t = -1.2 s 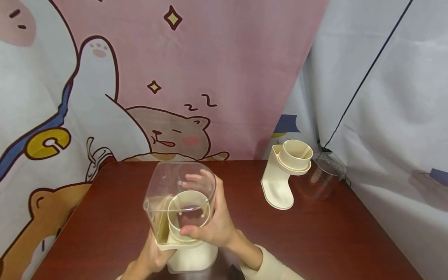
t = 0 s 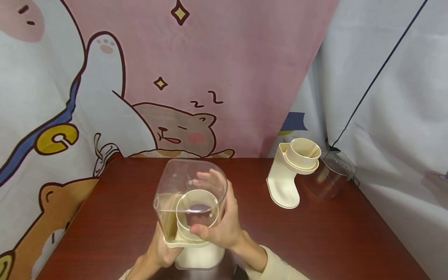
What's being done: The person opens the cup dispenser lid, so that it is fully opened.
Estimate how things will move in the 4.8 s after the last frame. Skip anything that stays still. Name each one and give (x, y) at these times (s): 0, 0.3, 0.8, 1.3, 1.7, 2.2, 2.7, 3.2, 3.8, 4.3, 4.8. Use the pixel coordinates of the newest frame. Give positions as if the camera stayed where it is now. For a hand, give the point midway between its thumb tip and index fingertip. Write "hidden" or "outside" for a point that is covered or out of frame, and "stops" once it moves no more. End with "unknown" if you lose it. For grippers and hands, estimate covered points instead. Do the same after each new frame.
clear plastic dispenser lid: (190, 200) (191, 199) (192, 197) (211, 185) (234, 168) (245, 155) (230, 164) (225, 173) (223, 172) (227, 169) (230, 170)
right hand: (207, 197) (207, 192) (209, 194) (231, 178) (259, 168) (269, 153) (251, 150) (238, 160) (233, 166) (233, 169) (239, 166)

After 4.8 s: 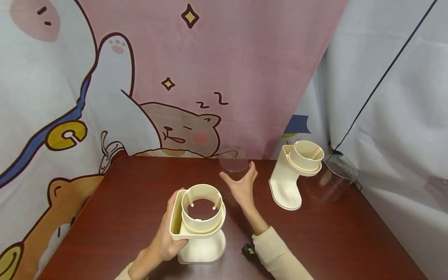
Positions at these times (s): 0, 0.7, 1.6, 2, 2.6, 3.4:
cream cup dispenser stand: (199, 228) (200, 229) (192, 225) (192, 226) (190, 223) (188, 181)
left hand: (188, 215) (191, 214) (186, 200) unknown
right hand: (243, 166) (216, 175) (209, 183) (213, 171) (202, 183) (200, 150)

